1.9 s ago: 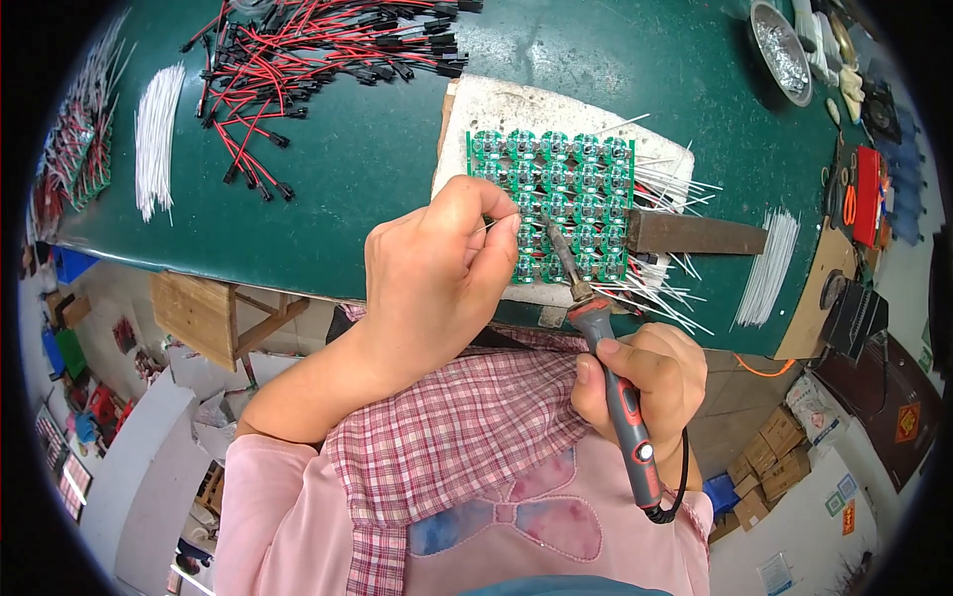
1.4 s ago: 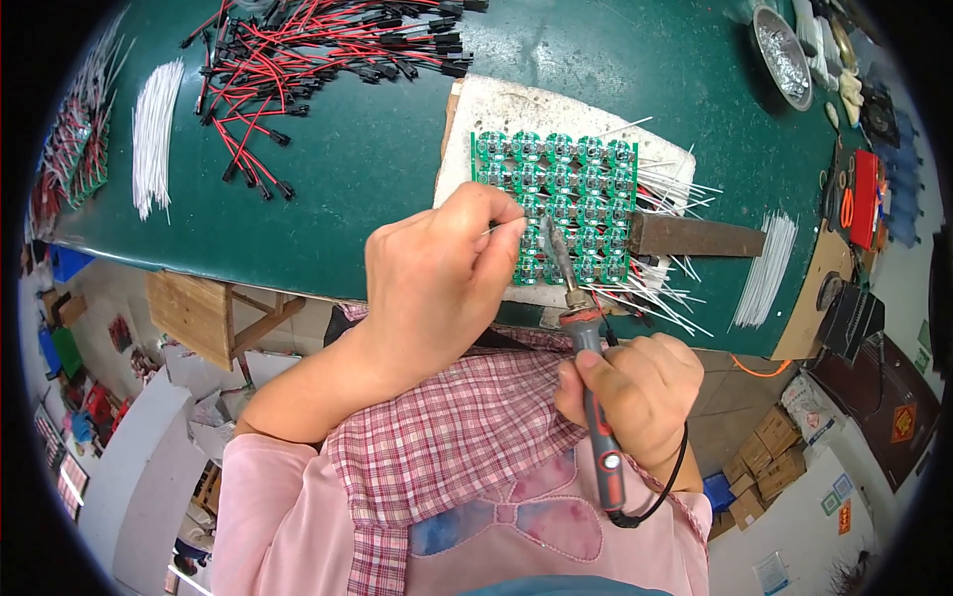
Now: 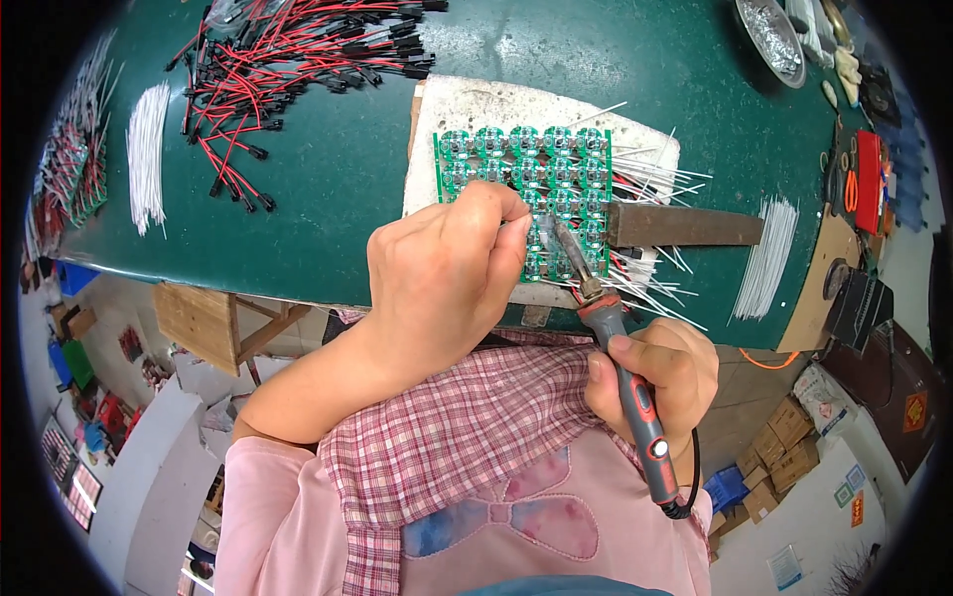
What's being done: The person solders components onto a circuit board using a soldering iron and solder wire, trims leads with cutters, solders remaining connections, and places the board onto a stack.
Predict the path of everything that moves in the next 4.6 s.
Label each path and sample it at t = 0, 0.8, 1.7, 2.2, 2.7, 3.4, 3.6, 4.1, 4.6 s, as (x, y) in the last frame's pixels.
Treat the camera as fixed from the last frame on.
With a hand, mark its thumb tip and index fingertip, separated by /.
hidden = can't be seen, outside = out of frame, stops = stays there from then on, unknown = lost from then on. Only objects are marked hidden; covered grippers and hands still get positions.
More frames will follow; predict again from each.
grey and red soldering iron: (619, 358) (628, 367) (649, 357) (663, 369) (641, 374) (638, 381) (637, 378) (620, 384) (597, 381)
thin solder wire: (535, 213) (421, 166) (561, 222) (541, 228) (560, 246) (521, 250) stops
left hand: (519, 223)/(509, 220) (406, 181)/(396, 179) (543, 230)/(536, 230) (526, 240)/(518, 238) (539, 252)/(536, 255) (504, 259)/(496, 258) stops
right hand: (584, 355)/(619, 346) (599, 363)/(637, 360) (613, 352)/(651, 346) (631, 368)/(669, 361) (610, 372)/(648, 366) (609, 383)/(645, 378) (605, 375)/(639, 371) (591, 387)/(626, 383) (574, 378)/(597, 383)

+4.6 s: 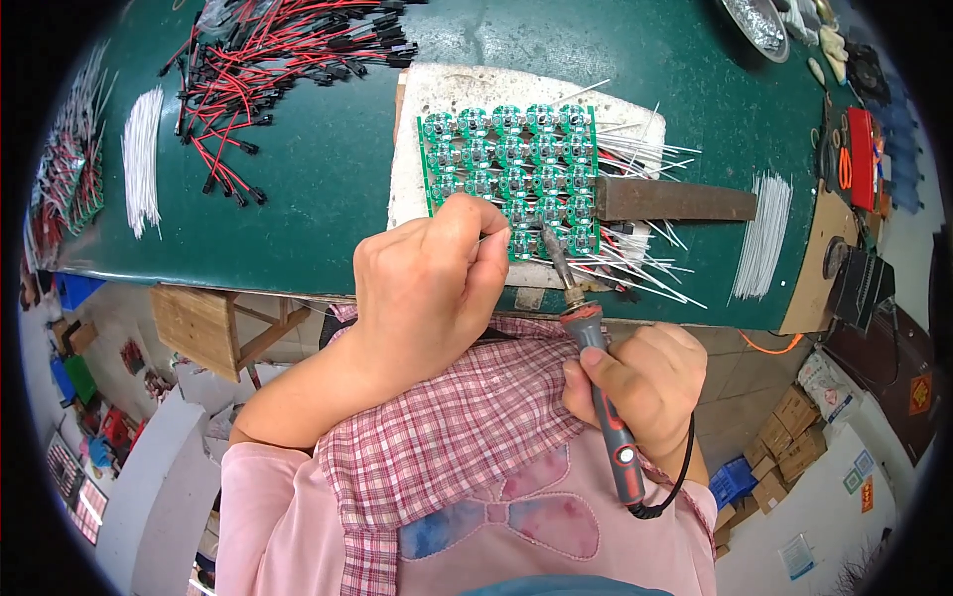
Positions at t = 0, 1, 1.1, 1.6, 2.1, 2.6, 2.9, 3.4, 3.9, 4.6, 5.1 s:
grey and red soldering iron: (596, 362) (573, 365) (563, 367) (602, 369) (598, 363) (563, 365) (557, 361) (549, 362) (538, 361) (530, 367) (529, 383)
thin solder wire: (515, 228) (487, 230) (482, 228) (450, 229) (435, 232) (450, 233) (454, 230) (459, 231) (427, 233) (429, 230) (434, 256)
left hand: (496, 239)/(488, 237) (470, 241)/(462, 238) (462, 241)/(456, 238) (436, 242)/(430, 235) (419, 244)/(408, 247) (430, 244)/(420, 243) (440, 242)/(426, 241) (444, 244)/(432, 242) (407, 249)/(397, 245) (409, 245)/(399, 239) (419, 266)/(409, 265)
right hand: (572, 361)/(595, 363) (549, 367)/(575, 365) (545, 369)/(562, 370) (574, 365)/(604, 360) (574, 361)/(602, 356) (536, 367)/(558, 360) (531, 363)/(552, 355) (526, 365)/(547, 359) (511, 366)/(531, 357) (505, 368)/(519, 367) (507, 387)/(523, 385)

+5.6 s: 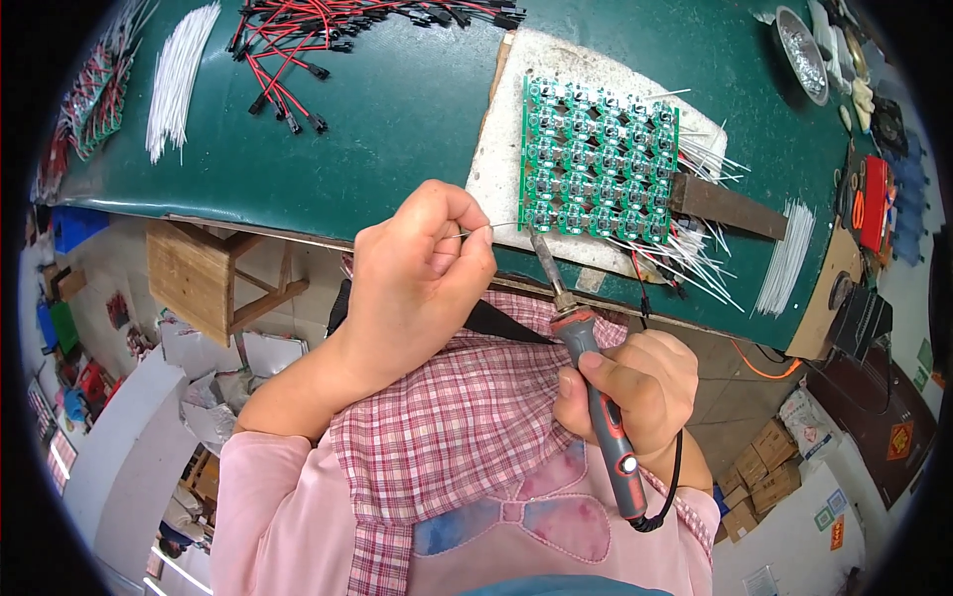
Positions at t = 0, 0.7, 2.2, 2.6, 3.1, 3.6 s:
grey and red soldering iron: (588, 365) (587, 364) (638, 376) (636, 368) (633, 376) (651, 367)
thin solder wire: (500, 223) (498, 219) (526, 227) (560, 233) (560, 230) (591, 236)
left hand: (477, 235)/(470, 230) (478, 227)/(470, 225) (506, 235)/(504, 227) (536, 236)/(538, 232) (541, 232)/(542, 223) (565, 236)/(568, 233)
right hand: (560, 367)/(589, 366) (559, 368)/(588, 368) (607, 385)/(642, 386) (603, 372)/(641, 372) (607, 377)/(638, 377) (621, 372)/(656, 368)

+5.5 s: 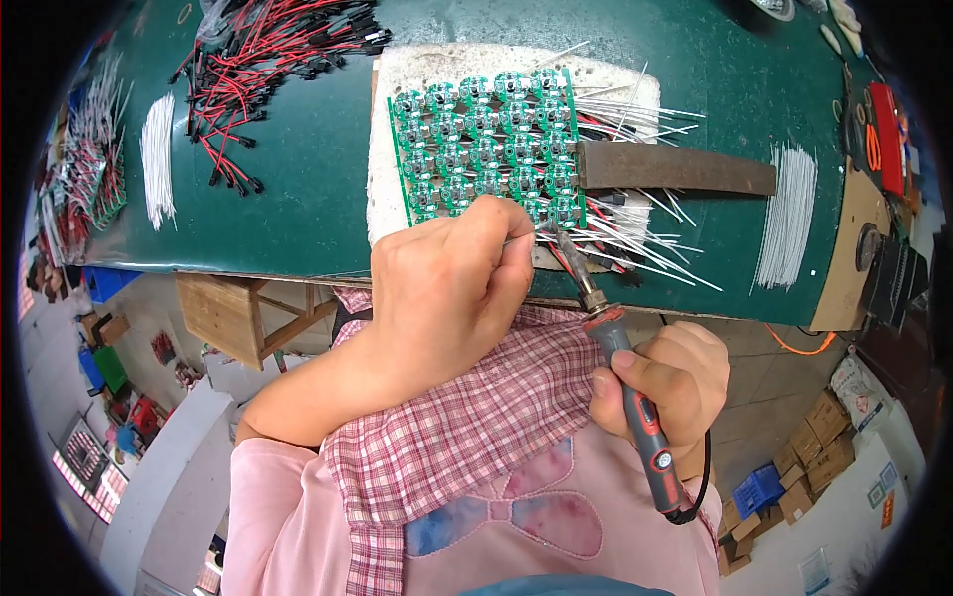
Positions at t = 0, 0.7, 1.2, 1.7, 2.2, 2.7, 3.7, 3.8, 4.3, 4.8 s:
grey and red soldering iron: (619, 361) (750, 336) (812, 300) (836, 209) (696, 131) outside (862, 279) (866, 286) (859, 297) (860, 283)
green circuit board panel with wires: (488, 153) (488, 153) (488, 153) (488, 153) (488, 153) (488, 153) (488, 153) (488, 153) (488, 153) (508, 154)
thin solder wire: (538, 231) (352, 184) (349, 148) (344, 140) (283, 208) (315, 196) hidden hidden hidden hidden
dark metal bar: (679, 168) (679, 168) (679, 168) (679, 168) (676, 179) (683, 29) (672, 19) stops
left hand: (516, 238)/(513, 237) (335, 196)/(328, 193) (327, 154)/(323, 157) (328, 145)/(322, 149) (306, 170)/(329, 247) (350, 166)/(381, 203) (273, 353)/(278, 355) (285, 374)/(289, 376) (191, 286)/(177, 278) (496, 247)/(517, 92)
right hand: (595, 369)/(624, 363) (655, 308)/(728, 315) (682, 254)/(767, 261) (706, 207)/(741, 192) (668, 213)/(691, 175) (704, 62)/(696, 34) (865, 267)/(865, 251) (872, 279)/(871, 275) (868, 318)/(852, 311) (854, 299)/(850, 281)

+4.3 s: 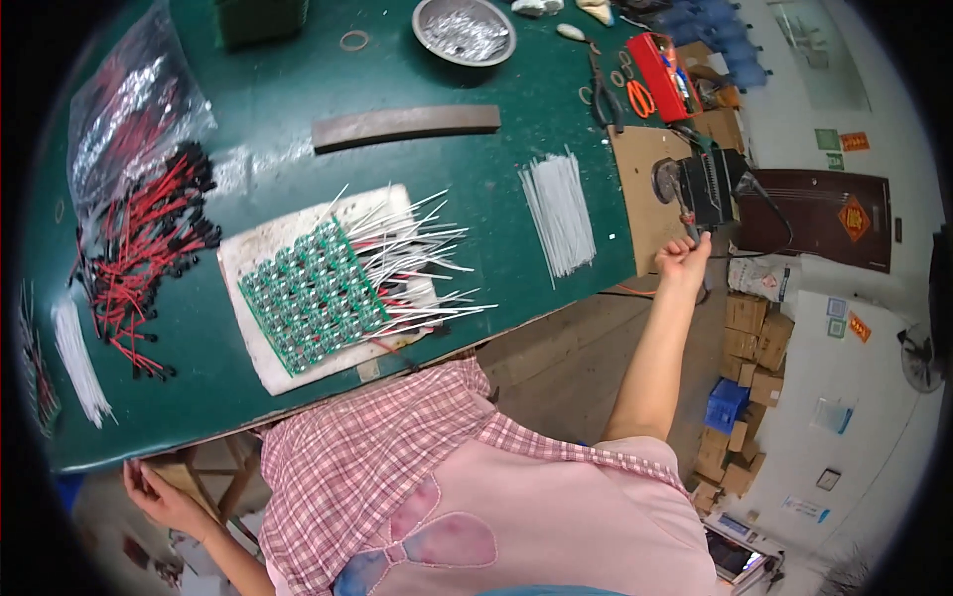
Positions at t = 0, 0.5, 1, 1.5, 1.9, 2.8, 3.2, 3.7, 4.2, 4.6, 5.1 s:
grey and red soldering iron: (689, 223) (691, 209) (668, 229) (668, 229) (668, 229) (719, 226) (698, 204) (715, 206) (581, 276) (386, 298) (475, 192)
green circuit board panel with wires: (313, 295) (321, 294) (190, 344) (188, 349) (207, 336) (304, 283) (299, 295) (299, 295) (299, 295) (309, 283) (345, 201)
left hand: (141, 470)/(127, 466) (346, 358)/(310, 248) (116, 329)/(211, 247) (130, 333)/(212, 270) (144, 321)/(224, 259) (286, 327)/(232, 267) (253, 361)/(242, 335) (267, 371)/(277, 352) (277, 374)/(278, 342) (274, 363)/(281, 333) (313, 216)/(317, 207)
right hand: (710, 232)/(692, 237) (695, 224)/(684, 212) (607, 196)/(588, 182) (375, 273)/(356, 276) (302, 346)/(288, 333) (722, 225)/(717, 213) (692, 208)/(687, 197) (733, 224)/(726, 224) (497, 309)/(503, 304) (362, 354)/(356, 352) (422, 269)/(460, 212)

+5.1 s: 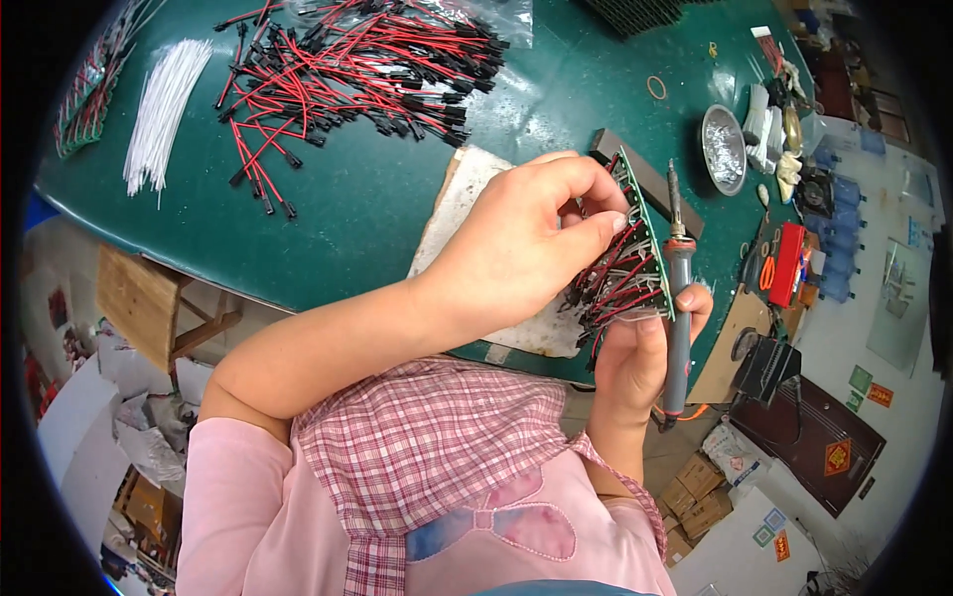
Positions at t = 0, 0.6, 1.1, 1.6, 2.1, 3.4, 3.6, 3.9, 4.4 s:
grey and red soldering iron: (681, 283) (653, 322) (601, 345) (598, 341) (648, 336) (750, 367) stops
green circuit board panel with wires: (643, 235) (547, 247) (526, 258) (523, 257) (512, 252) (458, 217) (404, 150) (180, 11) hidden
left hand: (620, 226)/(616, 217) (513, 232)/(513, 216) (471, 244)/(478, 226) (465, 241)/(471, 222) (456, 237)/(461, 218) (435, 281)/(464, 169) (425, 257)/(384, 106) unknown
right hand: (652, 321)/(684, 299) (638, 404)/(652, 339) (569, 369)/(610, 345) (560, 365)/(602, 344) (643, 362)/(663, 338) (735, 349)/(732, 338) (725, 327)/(713, 309) (636, 310)/(624, 293) (609, 303)/(602, 290)

